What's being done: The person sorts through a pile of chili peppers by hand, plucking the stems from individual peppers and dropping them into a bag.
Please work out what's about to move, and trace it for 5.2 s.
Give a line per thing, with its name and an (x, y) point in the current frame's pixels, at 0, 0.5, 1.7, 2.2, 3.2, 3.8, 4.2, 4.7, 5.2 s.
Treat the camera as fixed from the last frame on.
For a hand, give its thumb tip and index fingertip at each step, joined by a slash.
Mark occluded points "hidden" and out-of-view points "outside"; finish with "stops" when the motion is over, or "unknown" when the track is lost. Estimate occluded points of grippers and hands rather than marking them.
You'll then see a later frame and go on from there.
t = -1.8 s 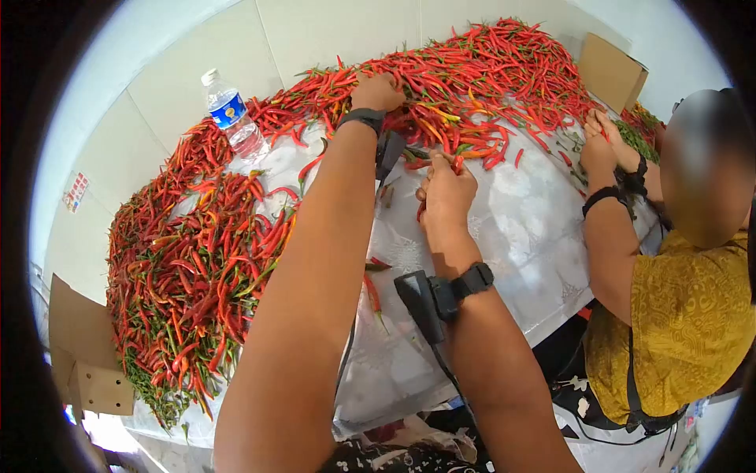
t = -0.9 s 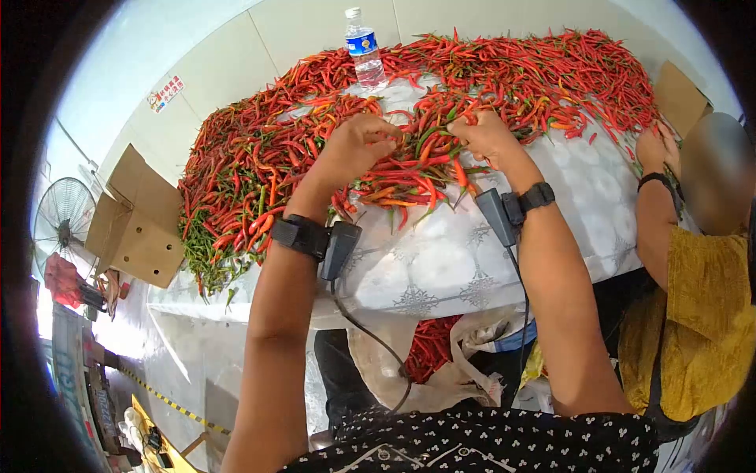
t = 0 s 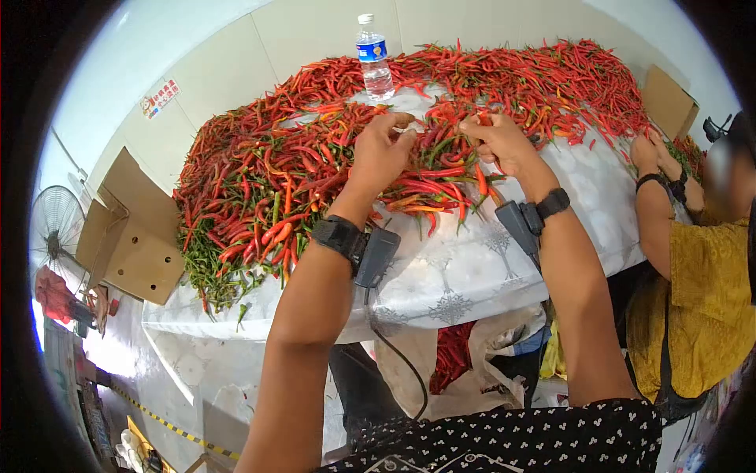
bunch of red chili peppers: (483, 119) (473, 121) (482, 117) (474, 119) (483, 129) (463, 147) (473, 142) (455, 136) (458, 144)
long red chili pepper: hidden (405, 114) (457, 118) (452, 119) hidden hidden hidden hidden hidden
slender red chili pepper: hidden hidden hidden hidden (417, 136) (453, 148) (438, 145) (442, 166) (453, 176)
left hand: (412, 133)/(410, 121) (412, 125)/(413, 139) (429, 147)/(426, 147) (424, 150)/(418, 153) (415, 143)/(415, 152) (451, 151)/(454, 158) (432, 139)/(440, 144) (429, 136)/(429, 144) (415, 134)/(404, 135)
right hand: (460, 126)/(461, 131) (444, 125)/(453, 132) (461, 124)/(456, 125) (448, 130)/(448, 128) (462, 114)/(465, 123) (460, 110)/(456, 114) (446, 122)/(446, 125) (432, 153)/(436, 146) (437, 135)/(442, 140)

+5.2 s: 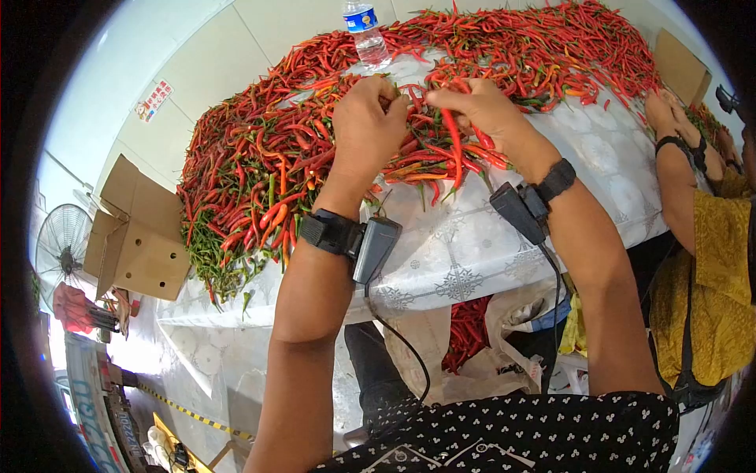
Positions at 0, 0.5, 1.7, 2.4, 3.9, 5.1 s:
bunch of red chili peppers: (456, 104) (488, 99) (491, 117) (494, 109) (520, 82) (474, 122)
left hand: (407, 97)/(395, 99) (424, 154)/(420, 149) (440, 128)/(441, 129) (439, 98)/(439, 95) (468, 156)/(471, 146) (429, 86)/(433, 94)
right hand: (431, 95)/(439, 101) (477, 64)/(473, 75) (460, 69)/(467, 77) (465, 71)/(460, 76) (518, 47)/(509, 52) (434, 115)/(439, 113)

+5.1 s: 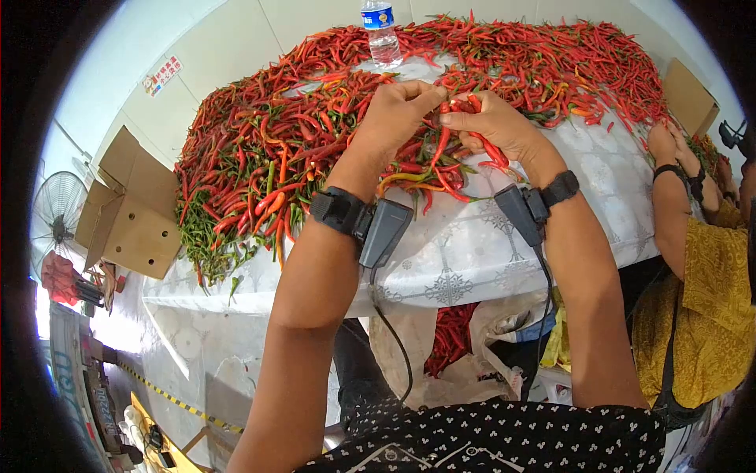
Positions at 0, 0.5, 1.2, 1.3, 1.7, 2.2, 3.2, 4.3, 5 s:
bunch of red chili peppers: (480, 130) (483, 135) (501, 118) (501, 117) (498, 121) (482, 138) (488, 126) (491, 120) (506, 104)
left hand: (440, 90)/(443, 99) (424, 92)/(410, 90) (372, 121)/(375, 109) (412, 121)/(414, 109) (423, 93)/(420, 98) (442, 96)/(429, 113) (414, 125)/(396, 133) (456, 118)/(450, 130) (458, 108)/(447, 107)
right hand: (441, 119)/(447, 118) (449, 105)/(452, 117) (480, 77)/(480, 83) (478, 77)/(482, 84) (472, 83)/(468, 91) (443, 113)/(446, 118) (466, 91)/(461, 95) (472, 78)/(471, 81) (499, 67)/(492, 83)

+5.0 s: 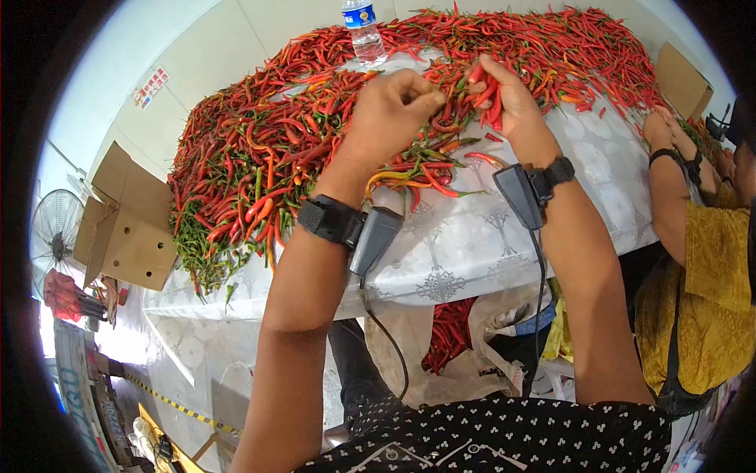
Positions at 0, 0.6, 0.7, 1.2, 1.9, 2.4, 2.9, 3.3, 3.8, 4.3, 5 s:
bunch of red chili peppers: (490, 95) (503, 94) (501, 94) (501, 100) (496, 102) (491, 107) (488, 115) (486, 129) (462, 313) hidden hidden
left hand: (439, 102)/(429, 102) (445, 136)/(438, 126) (438, 133)/(430, 125) (410, 113)/(409, 114) (420, 127)/(420, 127) (398, 110)/(408, 104) (425, 129)/(416, 129) (411, 103)/(401, 98) (407, 98)/(397, 97) (404, 94)/(402, 97) (405, 101)/(402, 102)
right hand: (481, 57)/(475, 74) (503, 58)/(497, 67) (498, 59)/(493, 65) (490, 64)/(491, 71) (484, 66)/(482, 73) (473, 72)/(472, 80) (461, 81)/(463, 84) (452, 93)/(450, 96) (450, 332)/(446, 324) (455, 156)/(445, 156) (424, 103)/(443, 107)

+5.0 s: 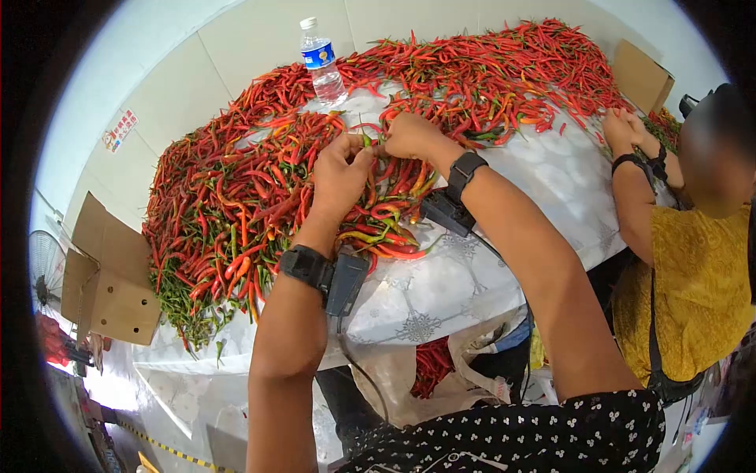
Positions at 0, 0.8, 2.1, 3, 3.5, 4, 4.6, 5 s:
bunch of green chili peppers: (366, 141) (384, 137) (376, 145) (429, 123) (444, 118) (459, 113) (465, 127) (464, 115)
left hand: (367, 149)/(365, 149) (382, 154)/(382, 155) (380, 154)/(384, 156) (426, 137)/(424, 133) (476, 148)/(473, 136) (459, 127)/(450, 132) (466, 136)/(459, 147) (462, 126)/(459, 140)
right hand: (386, 146)/(404, 148) (390, 124)/(389, 132) (391, 124)/(400, 135) (515, 103)/(511, 109) (505, 139)/(498, 130) (481, 104)/(479, 105) (481, 108)/(484, 111) (502, 102)/(508, 109)

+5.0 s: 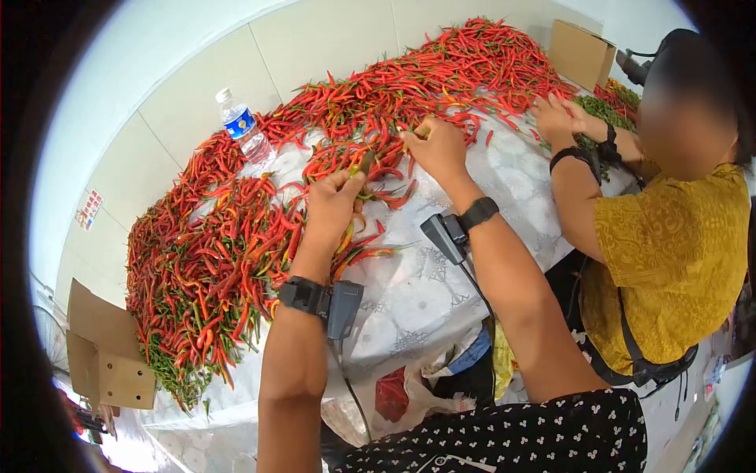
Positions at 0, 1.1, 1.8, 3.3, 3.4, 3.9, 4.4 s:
bunch of green chili peppers: (363, 164) (366, 172) (336, 167) (388, 182) (382, 184) (405, 163) (404, 169)
left hand: (362, 177)/(364, 190) (366, 184)/(370, 196) (355, 177)/(357, 179) (372, 198)/(379, 176) (373, 200)/(377, 171) (328, 166)/(330, 165) (348, 177)/(341, 177)
right hand: (406, 134)/(416, 139) (428, 150)/(443, 145) (363, 187)/(370, 181) (356, 184)/(364, 184) (353, 193)/(359, 191) (392, 143)/(388, 150) (382, 149)/(383, 151)

